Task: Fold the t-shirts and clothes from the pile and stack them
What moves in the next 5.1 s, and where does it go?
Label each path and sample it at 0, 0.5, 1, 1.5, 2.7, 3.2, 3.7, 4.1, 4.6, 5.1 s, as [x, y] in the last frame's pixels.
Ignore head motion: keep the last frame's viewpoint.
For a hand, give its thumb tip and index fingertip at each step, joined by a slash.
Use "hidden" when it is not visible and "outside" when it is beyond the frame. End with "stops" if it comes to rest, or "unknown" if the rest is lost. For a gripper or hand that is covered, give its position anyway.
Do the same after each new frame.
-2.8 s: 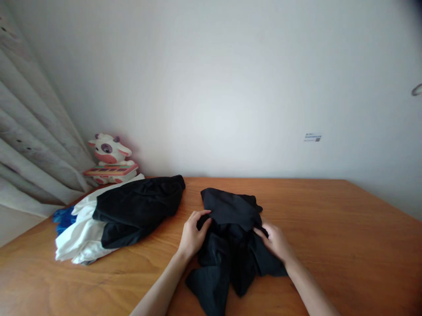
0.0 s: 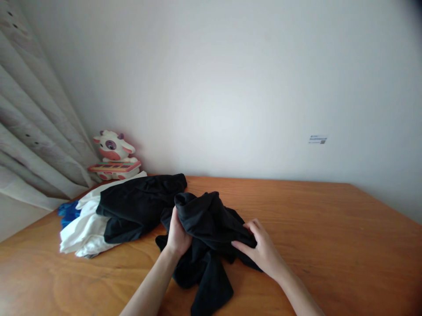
black t-shirt with pink and white logo: [208, 239] [226, 240] [226, 242] [222, 227] [225, 249] [228, 241] [228, 243] [227, 245] [228, 238] [229, 242]
right hand: [237, 239]/[242, 232] [267, 223]/[269, 221] [257, 225]/[255, 221] [255, 223]/[266, 211] [254, 233]/[247, 225] [277, 221]/[288, 206] [285, 218]/[288, 220] [265, 234]/[262, 214] [296, 223]/[301, 217] [270, 233]/[270, 209]

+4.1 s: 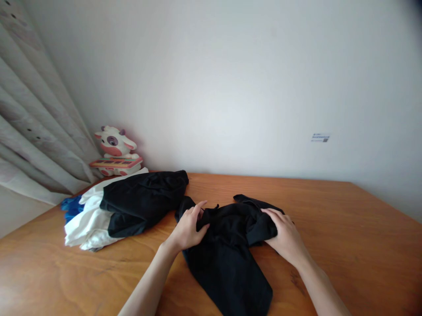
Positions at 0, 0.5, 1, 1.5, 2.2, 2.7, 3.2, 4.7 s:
black t-shirt with pink and white logo: [229, 241] [231, 233] [231, 237] [243, 224] [257, 223] [229, 223] [225, 217] [251, 231]
left hand: [205, 224]/[209, 207] [184, 197]/[178, 195] [208, 225]/[200, 202] [201, 214]/[196, 199] [218, 228]/[216, 226] [199, 202]/[194, 208] [241, 247]/[241, 243] [191, 214]/[194, 199]
right hand: [267, 230]/[264, 210] [298, 220]/[302, 214] [271, 229]/[272, 206] [303, 212]/[293, 203] [309, 211]/[313, 210] [259, 222]/[271, 204] [241, 233]/[241, 213] [279, 212]/[269, 213]

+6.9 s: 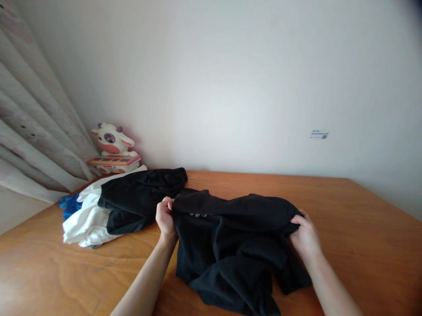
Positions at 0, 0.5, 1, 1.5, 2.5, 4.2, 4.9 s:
black t-shirt with pink and white logo: [236, 244] [237, 253] [236, 260] [239, 250] [239, 244] [256, 234] [259, 223]
left hand: [168, 199]/[167, 208] [189, 212]/[193, 205] [189, 216]/[192, 206] [185, 209]/[184, 209] [203, 209]/[201, 195] [223, 263]/[231, 227] [220, 230]/[216, 196]

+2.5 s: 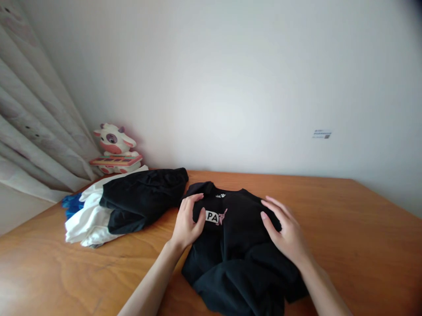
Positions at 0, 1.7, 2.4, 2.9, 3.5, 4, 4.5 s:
black t-shirt with pink and white logo: [240, 244] [257, 234] [260, 223] [260, 220] [271, 226] [268, 224] [272, 224]
left hand: [204, 208]/[202, 195] [224, 263]/[232, 227] [221, 230]/[217, 195] [235, 234]/[236, 210] [246, 236]/[243, 242] [208, 197]/[199, 193] [212, 170]/[216, 167]
right hand: [264, 214]/[265, 203] [293, 234]/[290, 228] [299, 239]/[297, 244] [273, 248]/[270, 231] [290, 230]/[287, 237] [278, 236]/[274, 229] [278, 234]/[274, 232]

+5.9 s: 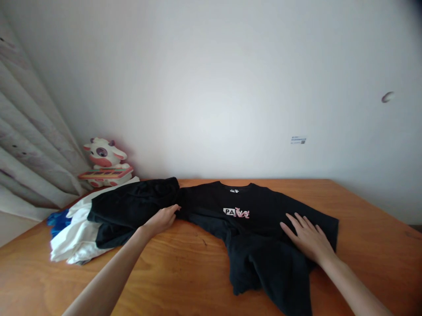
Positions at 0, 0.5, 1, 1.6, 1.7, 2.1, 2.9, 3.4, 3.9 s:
black t-shirt with pink and white logo: [260, 232] [256, 229] [247, 224] [250, 226] [252, 226] [256, 223] [258, 228] stops
left hand: [173, 215]/[182, 211] [166, 219]/[173, 216] [166, 212]/[170, 211] [192, 221]/[191, 210] [193, 220]/[191, 208] [190, 215]/[188, 207] [204, 214]/[208, 206] [186, 202]/[183, 197] [203, 202]/[197, 193]
right hand: [283, 228]/[284, 217] [276, 218]/[279, 209] [270, 214]/[270, 205] [274, 216]/[279, 211] [275, 213]/[280, 207] [280, 205]/[285, 200] [274, 210]/[275, 204] unknown

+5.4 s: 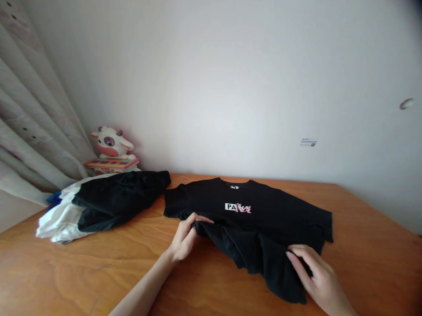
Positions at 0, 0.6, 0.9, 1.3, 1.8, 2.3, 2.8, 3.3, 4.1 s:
black t-shirt with pink and white logo: [255, 228] [249, 235] [249, 234] [248, 229] [244, 233] [243, 233] [243, 236] [245, 244] [243, 250]
left hand: [199, 223]/[201, 230] [191, 228]/[203, 217] [213, 279]/[218, 247] [205, 222]/[196, 239] [203, 293]/[215, 234] [198, 213]/[196, 224] [198, 239]/[199, 231] [177, 229]/[173, 239] [199, 285]/[203, 288]
right hand: [291, 257]/[289, 257] [298, 254]/[293, 236] [282, 269]/[282, 262] [296, 250]/[295, 253] [284, 255]/[277, 243] [281, 247]/[277, 235] [306, 245]/[298, 229] [322, 259]/[300, 236] unknown

